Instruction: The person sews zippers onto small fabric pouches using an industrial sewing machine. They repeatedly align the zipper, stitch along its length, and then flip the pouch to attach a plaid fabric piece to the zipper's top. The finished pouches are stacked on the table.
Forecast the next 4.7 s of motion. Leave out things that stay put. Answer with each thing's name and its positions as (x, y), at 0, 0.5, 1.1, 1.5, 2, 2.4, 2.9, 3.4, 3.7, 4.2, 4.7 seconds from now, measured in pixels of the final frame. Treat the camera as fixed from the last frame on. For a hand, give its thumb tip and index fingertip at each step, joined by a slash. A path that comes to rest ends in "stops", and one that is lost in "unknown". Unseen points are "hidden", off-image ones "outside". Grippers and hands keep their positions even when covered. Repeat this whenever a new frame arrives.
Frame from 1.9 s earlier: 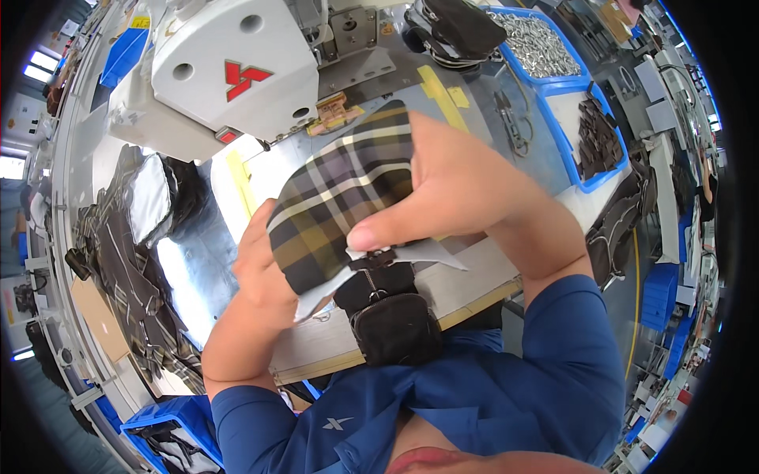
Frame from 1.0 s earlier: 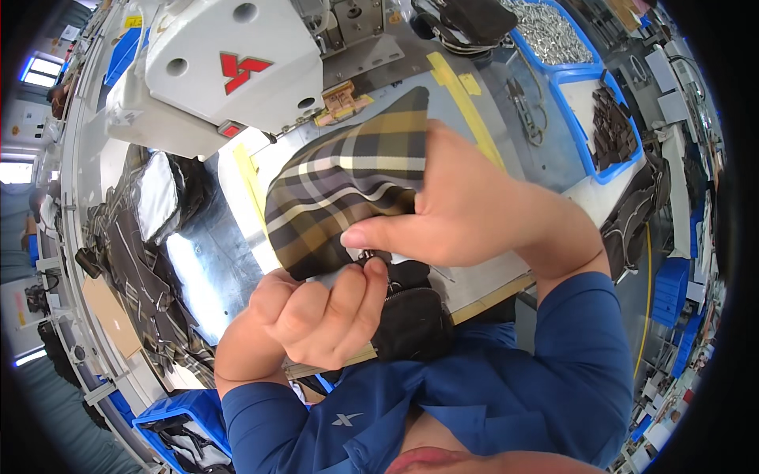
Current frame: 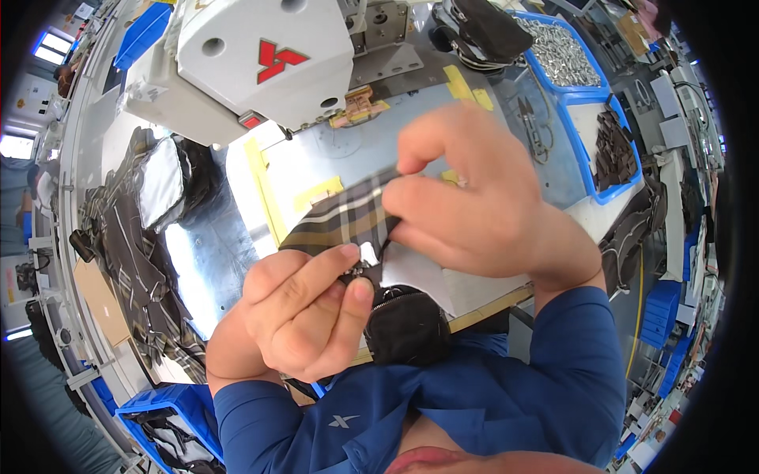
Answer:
black zippered pouch with plaid panel: (379, 261) (389, 288) (365, 277) (363, 277) (362, 280) (371, 286) (385, 291) (386, 270) (385, 272) (386, 280) (399, 249)
left hand: (346, 276)/(361, 285) (355, 280)/(363, 284) (350, 311)/(295, 258) (318, 294)/(315, 268) (343, 277)/(336, 277) (351, 274)/(343, 271) (350, 272)/(356, 264) (361, 230)/(348, 194) (358, 227)/(354, 208) (373, 214)/(370, 195) (377, 140)/(370, 134)
right hand: (402, 215)/(396, 204) (405, 248)/(370, 235) (397, 260)/(393, 245) (396, 264)/(392, 262) (392, 271)/(391, 272) (405, 280)/(397, 269) (394, 273)/(383, 261) (377, 205)/(373, 197) (380, 227)/(368, 203) (383, 213)/(379, 200) (383, 136)/(386, 142)

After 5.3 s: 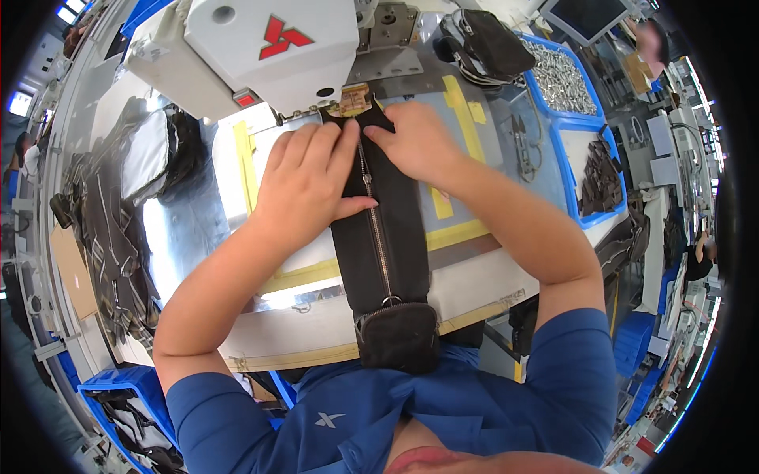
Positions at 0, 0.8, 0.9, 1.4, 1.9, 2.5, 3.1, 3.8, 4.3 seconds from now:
black zippered pouch with plaid panel: (379, 243) (381, 231) (382, 229) (384, 229) (384, 231) (384, 225) (381, 224) (380, 222) (386, 222)
left hand: (364, 205)/(356, 129) (374, 222)/(359, 141) (374, 223)/(360, 143) (374, 227)/(362, 142) (375, 227)/(362, 141) (360, 221)/(357, 137) (361, 216)/(354, 139) (358, 214)/(354, 137) (373, 220)/(373, 170)
right hand: (369, 132)/(387, 133) (374, 180)/(378, 139) (370, 194)/(371, 144) (369, 201)/(369, 146) (372, 199)/(368, 145) (525, 83)/(529, 83) (524, 107)/(529, 109) (608, 132)/(606, 125) (420, 116)/(411, 106)

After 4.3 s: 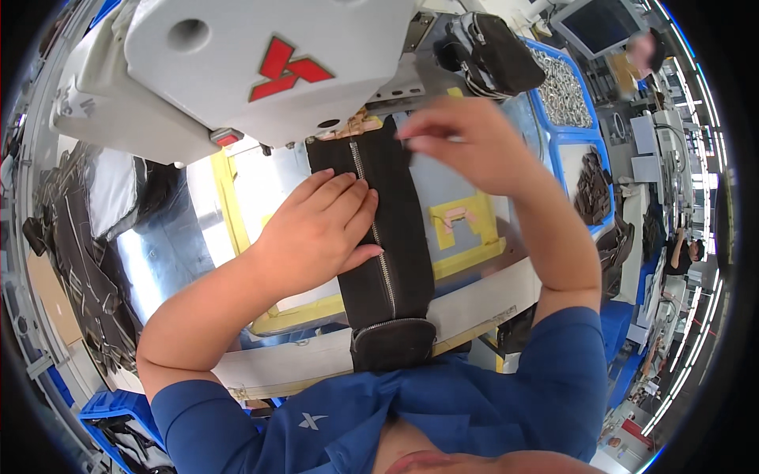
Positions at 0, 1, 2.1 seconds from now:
left hand: (369, 248)/(369, 195) (375, 254)/(377, 203) (357, 230)/(336, 166)
right hand: (423, 136)/(412, 124) (371, 170)/(360, 153) (372, 175)/(355, 160)

